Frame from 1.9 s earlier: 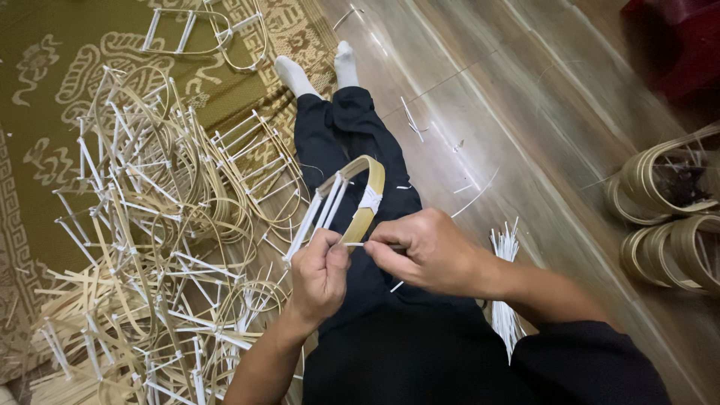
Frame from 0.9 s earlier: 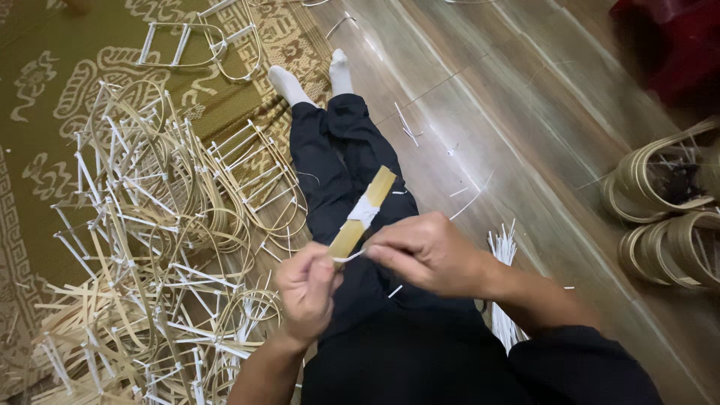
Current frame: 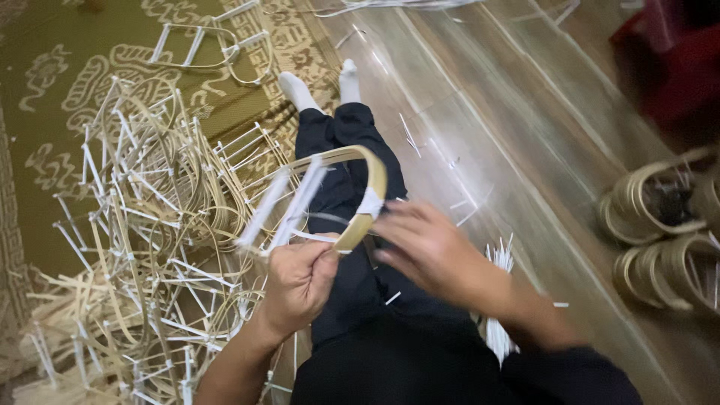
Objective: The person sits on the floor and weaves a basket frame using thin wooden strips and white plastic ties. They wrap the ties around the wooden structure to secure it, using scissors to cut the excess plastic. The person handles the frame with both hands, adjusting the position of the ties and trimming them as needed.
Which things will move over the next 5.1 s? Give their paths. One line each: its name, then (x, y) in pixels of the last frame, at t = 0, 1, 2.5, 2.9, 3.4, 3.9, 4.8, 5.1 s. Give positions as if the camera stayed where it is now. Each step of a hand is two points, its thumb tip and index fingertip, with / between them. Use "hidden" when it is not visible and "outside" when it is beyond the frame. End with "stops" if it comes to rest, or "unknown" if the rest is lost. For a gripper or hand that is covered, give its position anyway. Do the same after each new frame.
U-shaped bamboo frame with white rungs: (321, 200) (337, 185) (352, 197) (410, 238) (326, 191) (340, 181) (266, 183) (356, 198)
long white plastic tie: (324, 236) (337, 201) (363, 244) (347, 226) (326, 223) (356, 220) (361, 231) (363, 187)
left hand: (337, 245)/(345, 243) (315, 212)/(326, 225) (335, 239)/(345, 251) (374, 260)/(388, 263) (370, 236)/(367, 241) (327, 219)/(331, 229) (336, 213)/(328, 224) (316, 215)/(324, 232)
right hand: (376, 257)/(366, 224) (360, 246)/(349, 223) (387, 246)/(383, 250) (335, 207)/(336, 202) (341, 231)/(338, 213) (372, 226)/(370, 222) (395, 262)/(383, 268) (408, 213)/(395, 222)

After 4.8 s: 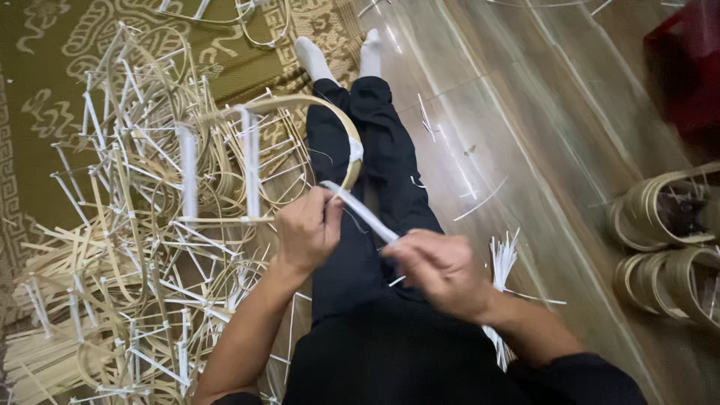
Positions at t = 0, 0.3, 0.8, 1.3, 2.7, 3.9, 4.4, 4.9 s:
U-shaped bamboo frame with white rungs: (270, 158) (364, 182) (363, 170) (429, 257) (332, 178) (357, 168) (303, 176) (365, 199)
long white plastic tie: (366, 216) (372, 170) (395, 212) (440, 274) (366, 192) (399, 195) (383, 177) (359, 242)
left hand: (341, 195)/(331, 206) (321, 196)/(327, 214) (384, 218)/(379, 221) (439, 290)/(448, 297) (389, 207)/(383, 208) (363, 221)/(362, 221) (262, 172)/(262, 185) (348, 237)/(339, 240)
right hand: (399, 250)/(386, 256) (415, 202)/(400, 210) (451, 223)/(454, 192) (364, 225)/(369, 220) (427, 221)/(416, 229) (432, 207)/(424, 215) (498, 186)/(498, 191) (369, 244)/(367, 243)

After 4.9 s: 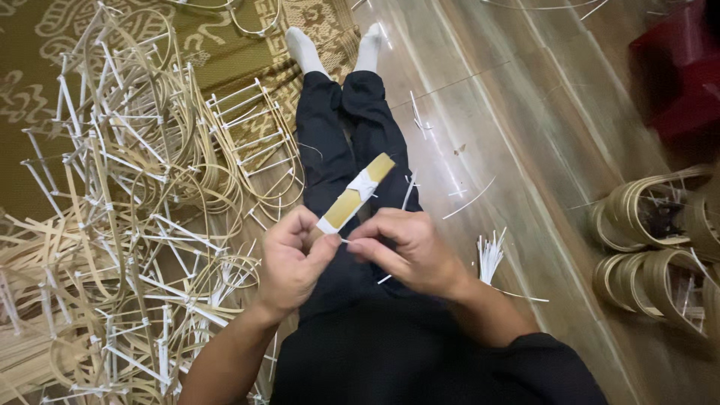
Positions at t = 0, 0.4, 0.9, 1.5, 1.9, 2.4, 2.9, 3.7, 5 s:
U-shaped bamboo frame with white rungs: (353, 197) (392, 235) (341, 179) (323, 207) (318, 212) (286, 206) (212, 256) (321, 277) (306, 320)
long white plastic tie: (347, 241) (333, 230) (381, 210) (341, 207) (314, 205) (289, 196) (237, 171) (357, 211) (244, 275)
left hand: (335, 235)/(325, 238) (343, 264)/(350, 268) (343, 219)/(352, 222) (287, 191)/(298, 198) (265, 193)/(276, 195) (215, 175)/(213, 181) (233, 170)/(242, 175) (359, 213)/(360, 199) (97, 264)/(95, 254)
right hand: (357, 243)/(355, 242) (331, 214)/(338, 205) (401, 224)/(398, 195) (367, 228)/(366, 224) (336, 209)/(341, 208) (348, 217)/(342, 191) (403, 181)/(390, 172) (365, 212)/(360, 208) (360, 223)/(351, 217)

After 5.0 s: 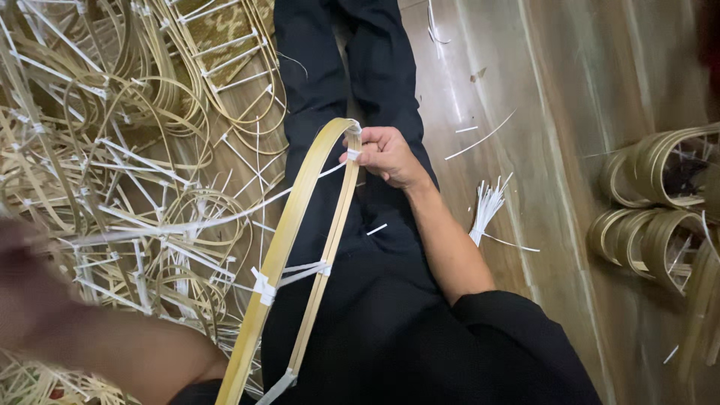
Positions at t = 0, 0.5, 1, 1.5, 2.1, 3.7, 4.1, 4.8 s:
U-shaped bamboo frame with white rungs: (295, 264) (295, 266) (292, 266) (291, 264) (296, 265) (279, 259) (233, 243) (300, 113)
long white plastic tie: (219, 219) (277, 151) (273, 162) (277, 175) (333, 171) (276, 133) (281, 179) (295, 293)
left hand: (16, 219)/(10, 206) (349, 170)/(342, 177) (354, 167)/(354, 163) (350, 168)/(349, 165) (281, 116)/(278, 111) (321, 124)/(318, 124) (247, 72)/(289, 84) (349, 230)/(354, 227)
right hand: (360, 156)/(349, 145) (359, 156)/(349, 148) (356, 156)/(350, 150) (358, 157)/(346, 143) (358, 157)/(349, 143) (340, 154)/(338, 127) (382, 141)/(380, 110) (440, 224)/(439, 230)

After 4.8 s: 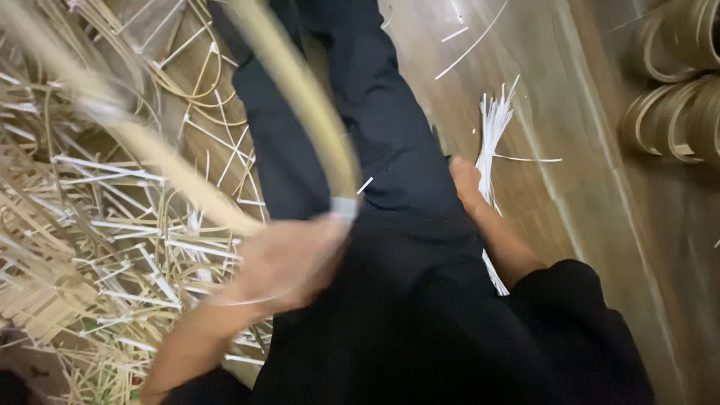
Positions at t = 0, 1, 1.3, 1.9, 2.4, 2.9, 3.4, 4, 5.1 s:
U-shaped bamboo frame with white rungs: (208, 96) (319, 89) (316, 87) (318, 81) (330, 99) (330, 99) (330, 99) (330, 99) (307, 152)
long white plastic tie: (264, 297) (289, 203) (285, 201) (284, 192) (301, 126) (309, 194) (353, 166) (358, 171) (330, 236)
black scissors: (450, 164) (430, 246) (424, 238) (454, 223) (452, 160) (476, 176) stops
left hand: (313, 213)/(316, 209) (380, 207)/(377, 204) (378, 208)/(375, 205) (364, 198)/(362, 200) (340, 199)/(342, 194) (361, 215)/(360, 211) (222, 166)/(210, 162) (323, 178)/(321, 173) (269, 254)/(296, 242)
right hand: (448, 157)/(450, 163) (435, 265)/(438, 271) (420, 251)/(425, 258) (443, 221)/(448, 232) (448, 174)/(463, 177) (370, 225)/(367, 202) (503, 170)/(505, 153) (383, 169)/(375, 150) (356, 243)/(351, 255)

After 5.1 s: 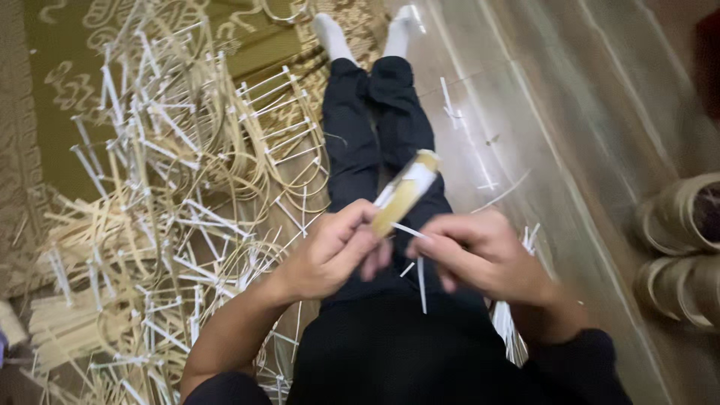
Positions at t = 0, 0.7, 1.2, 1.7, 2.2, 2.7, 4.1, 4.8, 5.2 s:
U-shaped bamboo frame with white rungs: (403, 194) (394, 203) (390, 200) (387, 199) (381, 198) (383, 194) (420, 186) (332, 171) (393, 157)
long white plastic tie: (412, 233) (386, 228) (379, 232) (374, 230) (371, 230) (370, 231) (380, 183) (313, 155) (320, 165)
left hand: (378, 228)/(390, 232) (362, 221)/(362, 241) (359, 222)/(358, 241) (353, 220)/(356, 238) (348, 221)/(349, 237) (345, 218)/(351, 232) (375, 206)/(385, 221) (274, 149)/(290, 159) (360, 195)/(369, 210)
right hand: (426, 242)/(417, 258) (399, 235)/(400, 253) (391, 239)/(405, 261) (385, 238)/(400, 255) (383, 236)/(389, 250) (386, 235)/(380, 241) (381, 169)/(371, 173) (341, 183)/(342, 164) (347, 186)/(353, 174)

